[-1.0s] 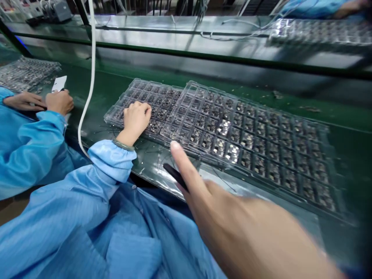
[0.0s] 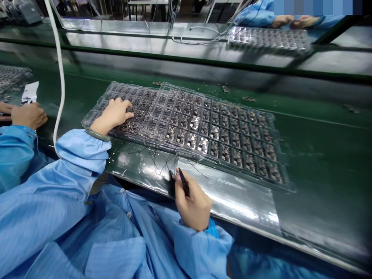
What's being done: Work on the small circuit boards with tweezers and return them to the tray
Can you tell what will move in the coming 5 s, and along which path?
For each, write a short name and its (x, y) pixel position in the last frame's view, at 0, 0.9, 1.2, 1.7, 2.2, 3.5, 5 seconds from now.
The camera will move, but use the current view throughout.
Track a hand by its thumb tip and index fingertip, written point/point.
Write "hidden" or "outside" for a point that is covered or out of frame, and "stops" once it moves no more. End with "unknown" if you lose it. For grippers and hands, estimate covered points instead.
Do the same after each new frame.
black tweezers: (184, 182) (211, 185) (216, 193) (213, 186) (216, 185) (209, 176) (212, 177)
small dark circuit board: hidden (171, 147) (190, 188) (183, 180) (185, 179) (179, 200) (179, 199)
left hand: (131, 114)/(131, 107) (165, 147)/(169, 140) (185, 190)/(193, 178) (176, 173)/(178, 176) (177, 175)/(176, 181) (171, 193)/(172, 197) (172, 192)/(170, 196)
right hand: (178, 180)/(176, 169) (197, 179)/(188, 173) (196, 182)/(190, 190) (196, 177)/(188, 182) (199, 178)/(189, 183) (193, 166)/(195, 170) (197, 166)/(199, 169)

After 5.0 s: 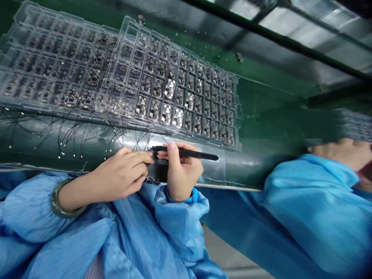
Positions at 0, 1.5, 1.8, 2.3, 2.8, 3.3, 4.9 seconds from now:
black tweezers: (185, 153) (190, 177) (192, 192) (177, 184) (169, 192) (170, 184) hidden
small dark circuit board: (152, 180) (150, 177) (147, 177) (150, 168) (146, 172) (144, 171) hidden
left hand: (145, 175)/(144, 178) (142, 172)/(143, 176) (142, 171)/(143, 176) (140, 163)/(141, 167) (138, 167)/(142, 164) (136, 167)/(137, 170) (137, 166)/(144, 164)
right hand: (171, 142)/(172, 145) (167, 165)/(172, 165) (159, 176)/(164, 173) (161, 171)/(160, 165) (148, 175)/(147, 175) (150, 172)/(149, 167) unknown

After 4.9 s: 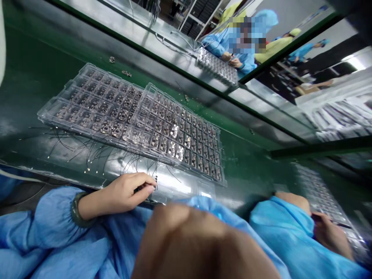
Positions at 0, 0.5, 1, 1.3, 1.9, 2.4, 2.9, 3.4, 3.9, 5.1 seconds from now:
black tweezers: hidden hidden hidden (208, 207) (201, 213) (185, 214) (186, 211) (186, 209) (211, 205) (185, 184)
small dark circuit board: hidden hidden hidden hidden (103, 122) (146, 175) (160, 195) (161, 193) (159, 208) (157, 207)
left hand: (152, 188)/(156, 188) (153, 187)/(157, 185) (152, 190)/(157, 187) (128, 145)/(131, 141) (105, 126)/(105, 119) (139, 176)/(149, 162) (152, 192)/(154, 187) (153, 190)/(151, 192) (148, 200)/(147, 204) (152, 200)/(151, 203)

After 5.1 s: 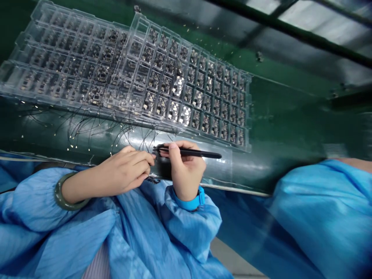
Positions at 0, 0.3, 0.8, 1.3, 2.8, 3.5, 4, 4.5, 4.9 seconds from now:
black tweezers: (189, 153) (187, 154) (187, 153) (200, 170) (216, 205) (173, 180) (175, 180) (287, 186) (142, 82)
small dark circuit board: (153, 179) (153, 180) (152, 180) (155, 180) (152, 175) (149, 168) (148, 166) (200, 142) hidden
left hand: (147, 173)/(147, 175) (146, 173)/(147, 176) (146, 173)/(147, 177) (144, 171)/(144, 175) (144, 165)/(145, 170) (144, 163)/(144, 160) (139, 159)/(140, 164) (138, 161)/(147, 133) (140, 160)/(149, 156)
right hand: (170, 142)/(171, 144) (169, 142)/(171, 145) (168, 143)/(170, 143) (190, 157)/(190, 154) (198, 184)/(182, 182) (153, 169)/(150, 164) (151, 171)/(154, 159) (218, 146)/(220, 141) (151, 75)/(140, 71)

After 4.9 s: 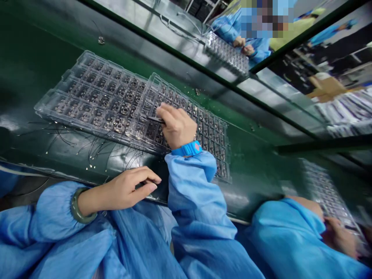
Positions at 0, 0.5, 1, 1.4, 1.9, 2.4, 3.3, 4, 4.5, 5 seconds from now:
black tweezers: (156, 119) (217, 153) (199, 189) (187, 182) (187, 180) (187, 180) (195, 184) stops
small dark circuit board: hidden hidden hidden hidden hidden hidden hidden (114, 121) (116, 121) (120, 134)
left hand: (154, 186)/(160, 183) (155, 193)/(161, 192) (157, 193)/(159, 187) (157, 192)/(158, 188) (156, 190)/(158, 187) (155, 192)/(158, 187) (151, 184)/(158, 181) (118, 127)/(117, 115) (118, 127)/(121, 118) (125, 143)/(120, 124)
right hand: (164, 116)/(155, 111) (196, 139)/(182, 131) (180, 178)/(183, 177) (170, 172)/(171, 175) (171, 171)/(174, 175) (170, 170)/(173, 175) (181, 172)/(183, 176) (178, 174)/(181, 177) stops

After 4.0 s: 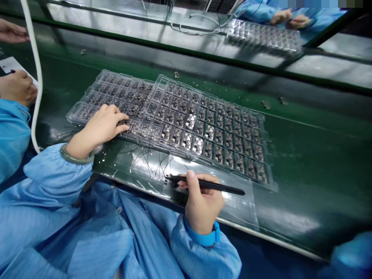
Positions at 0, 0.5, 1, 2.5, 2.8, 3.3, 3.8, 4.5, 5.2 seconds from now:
black tweezers: (206, 184) (205, 186) (206, 185) (198, 197) (197, 200) (204, 191) (203, 190) (204, 192) (202, 195)
small dark circuit board: (124, 122) (125, 122) (118, 126) (170, 186) (169, 187) (164, 192) stops
left hand: (127, 127)/(127, 118) (126, 127)/(129, 119) (123, 134)/(117, 118) (161, 183)/(161, 184) (161, 181)/(155, 184) (159, 187)/(156, 189) stops
right hand: (186, 171)/(192, 176) (184, 172)/(190, 176) (187, 171)/(191, 176) (184, 186)/(181, 189) (186, 188)/(179, 189) (188, 180)/(190, 174) (185, 177)/(188, 175) (180, 179)/(186, 175) (181, 181)/(186, 179)

